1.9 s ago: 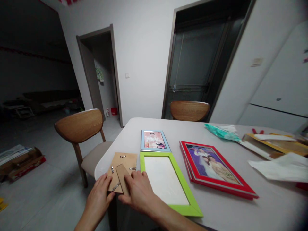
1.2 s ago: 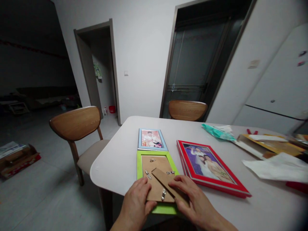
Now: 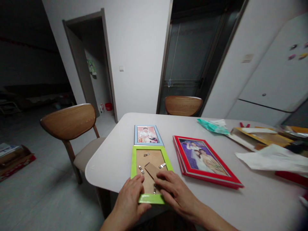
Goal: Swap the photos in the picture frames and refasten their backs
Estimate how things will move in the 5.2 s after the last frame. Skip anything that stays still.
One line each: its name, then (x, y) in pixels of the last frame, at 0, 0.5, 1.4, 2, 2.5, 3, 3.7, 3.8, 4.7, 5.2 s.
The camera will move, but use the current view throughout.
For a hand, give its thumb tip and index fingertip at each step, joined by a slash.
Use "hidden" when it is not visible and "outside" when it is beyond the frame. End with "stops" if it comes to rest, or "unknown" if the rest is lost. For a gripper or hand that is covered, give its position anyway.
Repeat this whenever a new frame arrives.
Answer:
green picture frame: (152, 171) (153, 171) (151, 173) (151, 171) (151, 171) (151, 171) (150, 171) (150, 171) (163, 157) (209, 149)
brown backing board with stand: (152, 170) (152, 171) (152, 171) (152, 170) (151, 170) (151, 170) (150, 171) (150, 172) (146, 150) hidden
left hand: (146, 206)/(146, 192) (146, 206)/(147, 183) (145, 207)/(146, 185) (145, 205)/(145, 184) (144, 205)/(143, 179) stops
right hand: (163, 189)/(154, 182) (166, 169)/(162, 169) (165, 166)/(163, 167) (167, 167)/(164, 168) (141, 169)/(139, 171) (141, 173)/(140, 174) (146, 149)/(147, 150) (146, 148)/(147, 149) (171, 159)/(165, 153) (221, 144)/(218, 138)

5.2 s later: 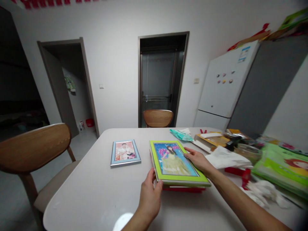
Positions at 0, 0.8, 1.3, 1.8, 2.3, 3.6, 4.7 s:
green picture frame: (174, 160) (172, 167) stops
light blue picture frame: (125, 152) (125, 152) (120, 185) (107, 172) (121, 188) stops
pink portrait photo with cream back: (125, 151) (125, 152) (121, 183) hidden hidden hidden hidden
left hand: (160, 181)/(158, 166) (127, 172)/(125, 162) outside/(129, 205) (107, 201)/(101, 188) (104, 221)/(100, 202) (109, 227)/(113, 212) (109, 227)/(113, 216)
right hand: (183, 153)/(182, 148) (138, 178)/(133, 169) (138, 189)/(138, 177) (133, 182)/(132, 171) (127, 201)/(123, 192) (118, 202)/(114, 202) (131, 181)/(128, 179)

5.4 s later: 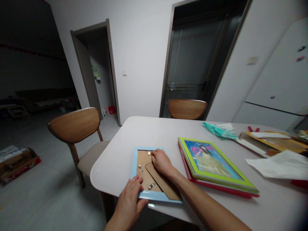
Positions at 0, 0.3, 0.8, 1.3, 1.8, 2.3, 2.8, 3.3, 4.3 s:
light blue picture frame: (152, 171) (151, 171) (152, 169) (156, 177) (153, 167) (156, 168) (159, 167) (157, 170) (160, 172)
brown backing board with stand: (151, 170) (150, 170) (150, 169) (152, 163) (120, 168) (118, 171) (114, 172) stops
pink portrait photo with cream back: hidden hidden hidden hidden (153, 166) (155, 166) (156, 163) (134, 162) (139, 168)
left hand: (143, 199)/(145, 191) (144, 200)/(146, 192) (144, 198)/(147, 187) (143, 181)/(141, 166) (110, 171)/(109, 165) (124, 176)/(123, 165) (165, 188)/(162, 168) (125, 172)/(120, 163) (127, 181)/(125, 169)
right hand: (153, 156)/(151, 158) (149, 154)/(147, 153) (154, 173)/(155, 167) (157, 170)/(154, 163) (167, 170)/(166, 162) (173, 167)/(172, 155) (170, 165)/(172, 151) (177, 174)/(174, 161) (173, 177)/(169, 167)

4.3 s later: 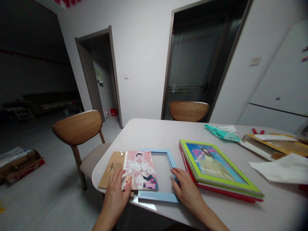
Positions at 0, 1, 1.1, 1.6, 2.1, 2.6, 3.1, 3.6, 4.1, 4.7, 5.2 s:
brown backing board with stand: (115, 169) (115, 169) (115, 169) (115, 169) (115, 169) (115, 169) (115, 169) (115, 169) (115, 171) (118, 176) (155, 176)
pink portrait photo with cream back: (140, 170) (138, 157) (148, 161) (162, 169) (160, 168) (157, 169) (156, 170) (156, 171) (159, 172) (159, 172) hidden
left hand: (127, 183)/(125, 171) (131, 168)/(134, 163) (139, 172)/(142, 166) (152, 194)/(150, 177) (152, 195)/(153, 182) (154, 196)/(156, 190) (154, 201)/(154, 191) (154, 205)/(155, 191) (126, 194)/(127, 179) (108, 193)/(110, 181) (149, 194)/(152, 184)
right hand: (174, 179)/(170, 170) (155, 166)/(150, 164) (160, 164)/(154, 160) (173, 163)/(167, 156) (170, 160)/(165, 154) (165, 163)/(165, 164) (167, 163)/(165, 159) (159, 170)/(157, 166) (149, 176)/(147, 171) (123, 192)/(121, 174) (172, 186)/(163, 175)

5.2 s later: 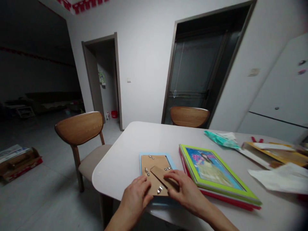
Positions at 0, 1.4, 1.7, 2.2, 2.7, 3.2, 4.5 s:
light blue picture frame: (158, 177) (153, 174) (154, 174) (153, 175) (154, 177) (153, 178) (174, 153)
left hand: (149, 196)/(151, 186) (144, 203)/(149, 188) (145, 204)/(148, 194) (146, 205)/(149, 191) (147, 207)/(148, 186) (147, 209)/(148, 190) (171, 171)/(168, 165)
right hand: (172, 189)/(163, 178) (160, 191)/(154, 181) (167, 174)/(163, 170) (160, 175)/(155, 173) (145, 180)/(143, 181) (149, 159)/(150, 161) (200, 154)/(199, 144)

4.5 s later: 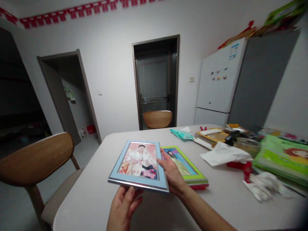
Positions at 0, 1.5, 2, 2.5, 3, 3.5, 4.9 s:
green picture frame: (183, 166) hidden (128, 160) stops
light blue picture frame: (140, 163) hidden (128, 152) (128, 152) (128, 152) (129, 152) (135, 205)
pink portrait photo with cream back: (140, 160) hidden (128, 151) (128, 151) (128, 151) (129, 152) hidden
stack of red picture frames: (193, 187) hidden (131, 170) stops

